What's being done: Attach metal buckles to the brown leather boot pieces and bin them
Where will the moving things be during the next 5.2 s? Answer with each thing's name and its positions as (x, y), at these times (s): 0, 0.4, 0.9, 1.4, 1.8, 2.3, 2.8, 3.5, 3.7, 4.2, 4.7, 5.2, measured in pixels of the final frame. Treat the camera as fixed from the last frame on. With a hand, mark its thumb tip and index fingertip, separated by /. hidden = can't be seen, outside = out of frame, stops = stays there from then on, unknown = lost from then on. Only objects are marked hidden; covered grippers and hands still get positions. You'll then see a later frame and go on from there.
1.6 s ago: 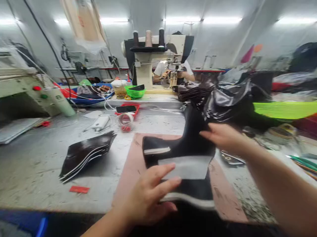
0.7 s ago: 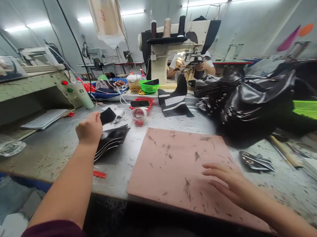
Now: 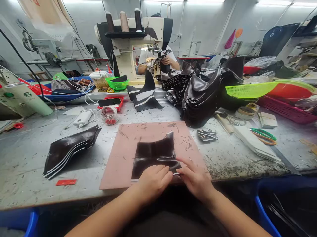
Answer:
small brown leather boot piece: (155, 155) (162, 156) (161, 155) (159, 156) (159, 156) (161, 158) (161, 157) (164, 152) (166, 150) (165, 146) (167, 144) (172, 146)
strap with metal buckle: hidden hidden hidden hidden hidden hidden hidden hidden hidden hidden (226, 141) (198, 163)
left hand: (169, 176)/(170, 174) (141, 175)/(147, 177) (143, 178)/(146, 180) (143, 177)/(144, 181) (144, 176)/(144, 181) (143, 176)/(143, 181) (142, 179)/(143, 181) (183, 190)/(182, 165) (181, 194)/(182, 165) (187, 182)/(180, 154) (195, 168)/(191, 148) (196, 167)/(200, 169)
right hand: (185, 171)/(178, 172) (182, 171)/(182, 171) (149, 180)/(146, 182) (152, 179)/(148, 182) (150, 179)/(146, 184) (149, 178)/(145, 182) (159, 180)/(159, 184) (199, 173)/(201, 168) (207, 181)/(201, 180) (215, 133)/(212, 131) (228, 139)/(221, 139) (204, 163)/(201, 166)

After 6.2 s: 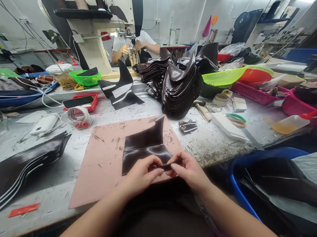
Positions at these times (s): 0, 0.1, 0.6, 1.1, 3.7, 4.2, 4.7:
strap with metal buckle: (166, 167) (166, 158) (162, 159) (163, 160) (153, 158) (153, 158) hidden
large brown leather shaft panel: hidden hidden hidden hidden outside (196, 212) (146, 206)
left hand: (164, 169)/(163, 167) (160, 160)/(159, 163) (160, 158)/(157, 164) (161, 158)/(159, 165) (140, 163)/(144, 159) (120, 177)/(130, 173) (120, 202)/(129, 195)
right hand: (167, 166)/(169, 164) (172, 157)/(174, 154) (189, 153)/(188, 154) (186, 166)/(179, 165) outside (180, 159)/(182, 161) (148, 178)/(152, 179)

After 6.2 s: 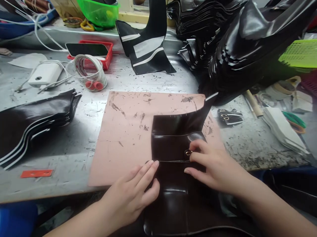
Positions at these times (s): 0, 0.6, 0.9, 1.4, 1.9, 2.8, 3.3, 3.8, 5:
small brown leather boot piece: (178, 135) (183, 136) (182, 136) (180, 135) (181, 134) (202, 124) (201, 123) (201, 123) (199, 119)
strap with metal buckle: (188, 153) (191, 154) (191, 154) (191, 152) (192, 152) (194, 150) hidden hidden hidden
large brown leather shaft panel: (181, 197) (182, 192) (186, 193) (192, 192) (201, 191) (190, 177) (198, 174) (205, 171) (198, 177)
left hand: (144, 191)/(157, 181) (152, 183)/(163, 173) (163, 175)/(177, 163) (178, 184)/(179, 173) (189, 179)/(193, 172) (197, 122)/(194, 111) unknown
right hand: (188, 166)/(193, 166) (197, 168)/(199, 173) (195, 162)/(198, 168) (212, 163)/(211, 168) (221, 163)/(213, 162) (224, 147)/(230, 145) (290, 116)/(293, 117) unknown

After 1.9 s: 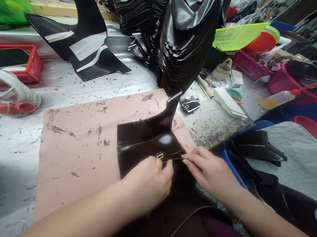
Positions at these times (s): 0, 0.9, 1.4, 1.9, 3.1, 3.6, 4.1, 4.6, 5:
small brown leather boot piece: (149, 140) (167, 127) (166, 127) (165, 128) (162, 124) (164, 127) (165, 126) (162, 129) (162, 129)
large brown leather shaft panel: (176, 194) (160, 184) (168, 178) (176, 172) (168, 179) (177, 178) (164, 183) stops
white reinforcement strip: hidden hidden hidden hidden (167, 154) (172, 159) (152, 159) (149, 164) (150, 165)
left hand: (164, 185)/(168, 175) (154, 127)/(152, 114) unknown
right hand: (187, 159)/(181, 158) (190, 139)/(194, 134) (230, 95)/(232, 95) unknown

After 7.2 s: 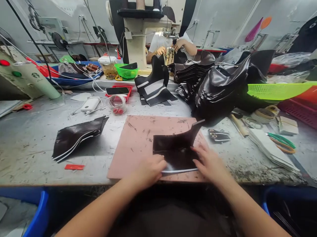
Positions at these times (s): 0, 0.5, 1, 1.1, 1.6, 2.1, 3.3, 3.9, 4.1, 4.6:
small brown leather boot piece: (177, 150) (175, 149) (174, 149) (174, 149) (174, 149) (177, 143) (183, 144) stops
strap with metal buckle: hidden hidden hidden hidden hidden hidden (233, 163) (229, 169) (228, 168) (224, 179)
left hand: (159, 170)/(163, 172) (152, 171)/(156, 175) (154, 170)/(153, 175) (154, 170)/(153, 175) (151, 171)/(153, 175) (182, 179)/(179, 159) (232, 164)/(228, 167) (228, 169)/(225, 173) (231, 170)/(225, 173) (224, 179)/(217, 183)
right hand: (195, 159)/(190, 149) (161, 172)/(157, 175) (161, 172)/(158, 175) (160, 171)/(157, 175) (167, 171)/(166, 174) (240, 192)/(242, 197) (236, 163)/(233, 162) (233, 167)/(228, 169) (231, 167)/(228, 169) (226, 183)/(223, 179)

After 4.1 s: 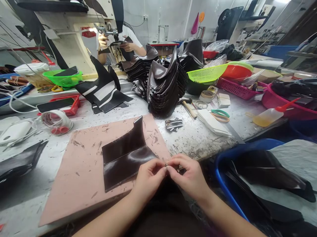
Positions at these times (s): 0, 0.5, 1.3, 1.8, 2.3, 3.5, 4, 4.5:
small brown leather boot piece: (126, 157) (126, 157) (126, 157) (130, 153) (130, 153) (128, 146) (127, 150) (128, 160)
strap with metal buckle: (167, 167) (162, 181) (154, 184) (145, 168) (147, 168) (138, 163) (135, 169) (135, 169)
large brown leather shaft panel: (270, 171) (270, 171) (270, 171) (270, 171) (270, 171) (270, 171) (250, 191) (208, 233)
left hand: (169, 167)/(168, 171) (162, 181)/(160, 186) (159, 190)/(157, 186) (146, 165)/(143, 171) (144, 167)/(143, 173) (137, 162)/(133, 160) (125, 166)/(127, 164) (99, 188)/(111, 181)
right hand: (169, 165)/(168, 167) (162, 186)/(163, 180) (159, 186)/(157, 186) (174, 152)/(171, 154) (170, 165)/(164, 164) (200, 149)/(193, 145) unknown

